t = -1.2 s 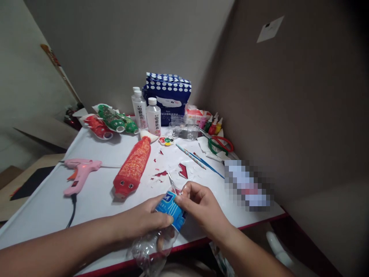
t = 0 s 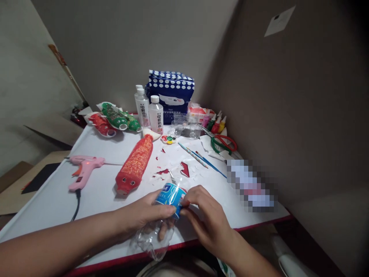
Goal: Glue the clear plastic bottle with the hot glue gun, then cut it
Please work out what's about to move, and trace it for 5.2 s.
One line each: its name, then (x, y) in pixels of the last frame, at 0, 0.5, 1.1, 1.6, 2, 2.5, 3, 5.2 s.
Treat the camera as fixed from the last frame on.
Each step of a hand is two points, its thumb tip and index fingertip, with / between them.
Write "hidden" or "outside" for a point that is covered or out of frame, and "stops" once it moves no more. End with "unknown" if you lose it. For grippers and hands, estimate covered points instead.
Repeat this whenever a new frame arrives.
clear plastic bottle: (163, 220) (158, 224) (159, 221) (169, 226) (162, 231) (154, 231) (172, 236) (151, 242)
blue bottle label: (172, 199) (172, 201) (170, 202) (169, 204) (168, 216) (174, 219) (183, 223) hidden
left hand: (177, 208)/(177, 209) (172, 207)/(175, 211) (157, 197)/(174, 234) (167, 220)/(186, 201) (172, 234)/(191, 213) (147, 238)/(193, 211) (169, 255)/(177, 195) (151, 239)/(178, 211)
right hand: (184, 210)/(180, 207) (189, 214)/(184, 220) (192, 213)/(192, 220) (189, 210)/(188, 213) (190, 218)/(191, 223) (191, 200)/(186, 207) (179, 208)/(183, 210) unknown

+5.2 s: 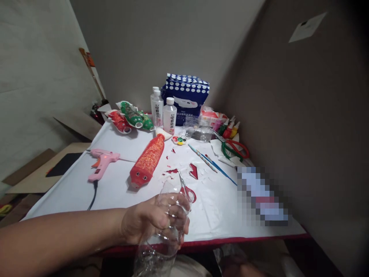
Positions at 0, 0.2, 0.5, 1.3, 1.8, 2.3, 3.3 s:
clear plastic bottle: (162, 233) (166, 242) (164, 242) (185, 246) (151, 236) (17, 212) (1, 226)
left hand: (163, 230)/(187, 208) (173, 252)/(190, 219) (177, 255)/(190, 227) outside/(203, 247) (161, 256)/(173, 208) (43, 185)/(63, 161) (12, 203)/(58, 197)

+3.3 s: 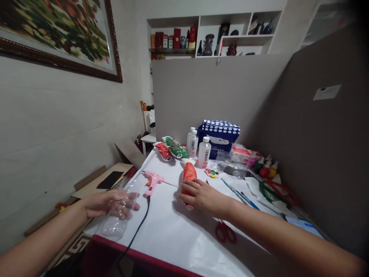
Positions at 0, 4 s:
clear plastic bottle: (122, 205) (166, 270)
pink hot glue gun: (153, 181) (166, 197)
left hand: (130, 193)/(141, 197) outside/(181, 241)
right hand: (189, 204)/(179, 197) (205, 214)/(203, 211)

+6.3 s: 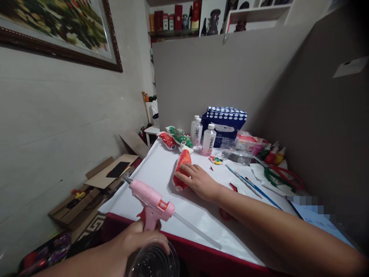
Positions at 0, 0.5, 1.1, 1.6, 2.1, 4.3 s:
clear plastic bottle: hidden hidden (154, 268) (154, 265) (154, 258) outside
pink hot glue gun: hidden hidden (150, 200) (150, 199) (150, 198) outside
red painted bottle fish: (182, 168) (183, 168) (176, 168) (177, 169) (190, 168) (191, 167)
right hand: (183, 182)/(176, 175) (182, 183)/(176, 178) (191, 178)/(176, 170) (187, 174)/(174, 164) (190, 184)/(183, 178) outside/(280, 261)

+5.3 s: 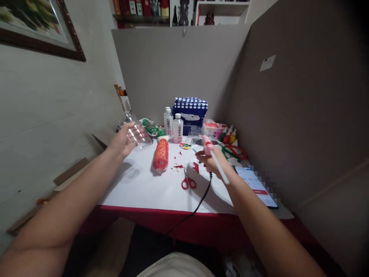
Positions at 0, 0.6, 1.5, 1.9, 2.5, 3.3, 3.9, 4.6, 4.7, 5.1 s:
clear plastic bottle: (135, 132) (131, 131) (138, 131) (162, 140) (179, 155) (179, 157) (178, 157) (178, 153) (177, 153) (175, 155)
pink hot glue gun: (208, 148) (195, 150) (199, 143) (204, 143) (205, 145) (204, 147) (205, 152) (209, 143) (210, 142) (206, 151)
white fin-shaped cutout: hidden hidden hidden (192, 144) (186, 156) (183, 159) (183, 161) (191, 152) (192, 152) (189, 155)
left hand: (136, 122)/(137, 126) (130, 124)/(130, 127) (140, 124)/(140, 127) (167, 125)/(168, 133) (189, 153)/(190, 138) (184, 154)/(184, 146) (183, 156)/(186, 145) (188, 149)/(184, 143) (187, 144)/(182, 140) (183, 143)/(177, 137)
right hand: (196, 156)/(198, 155) (191, 155)/(193, 152) (187, 150)/(191, 148) (192, 145)/(196, 144) (190, 147)/(194, 146) (188, 148)/(193, 145) (186, 155)/(197, 141) (194, 146)/(197, 146) (194, 147)/(198, 145) (187, 154)/(191, 153)

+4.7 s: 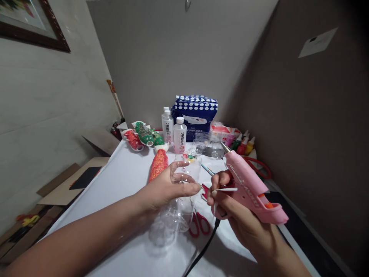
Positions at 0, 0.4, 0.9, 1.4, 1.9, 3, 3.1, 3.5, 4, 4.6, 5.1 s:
clear plastic bottle: (182, 195) (179, 201) (179, 202) (180, 203) (179, 205) (180, 208) (180, 208) (178, 209) (181, 196) (180, 186) (172, 171)
pink hot glue gun: (249, 187) (238, 200) (227, 197) (231, 207) (235, 209) (231, 206) (230, 205) (228, 186) (235, 182) (246, 180) (233, 212)
white fin-shaped cutout: (212, 202) (204, 203) (198, 213) (201, 208) (198, 205) (192, 221) (191, 221) (190, 218) (198, 202) (191, 191) (178, 178)
left hand: (203, 188)/(189, 164) (199, 198)/(180, 157) (200, 208)/(181, 161) (206, 214)/(177, 159) (197, 215)/(185, 164) (201, 218)/(179, 164) (197, 218)/(181, 167) (194, 221)/(186, 169) (198, 220)/(175, 161) (183, 202)/(173, 157) (173, 187)/(163, 148)
right hand: (214, 191)/(221, 187) (202, 202)/(208, 196) (206, 203)/(204, 198) (205, 199)/(205, 197) (206, 200)/(207, 198) (200, 199)/(206, 200) (201, 196)/(206, 191) (197, 194)/(207, 180) (206, 185)/(212, 170) (221, 177)/(219, 167) (217, 226)/(197, 212)

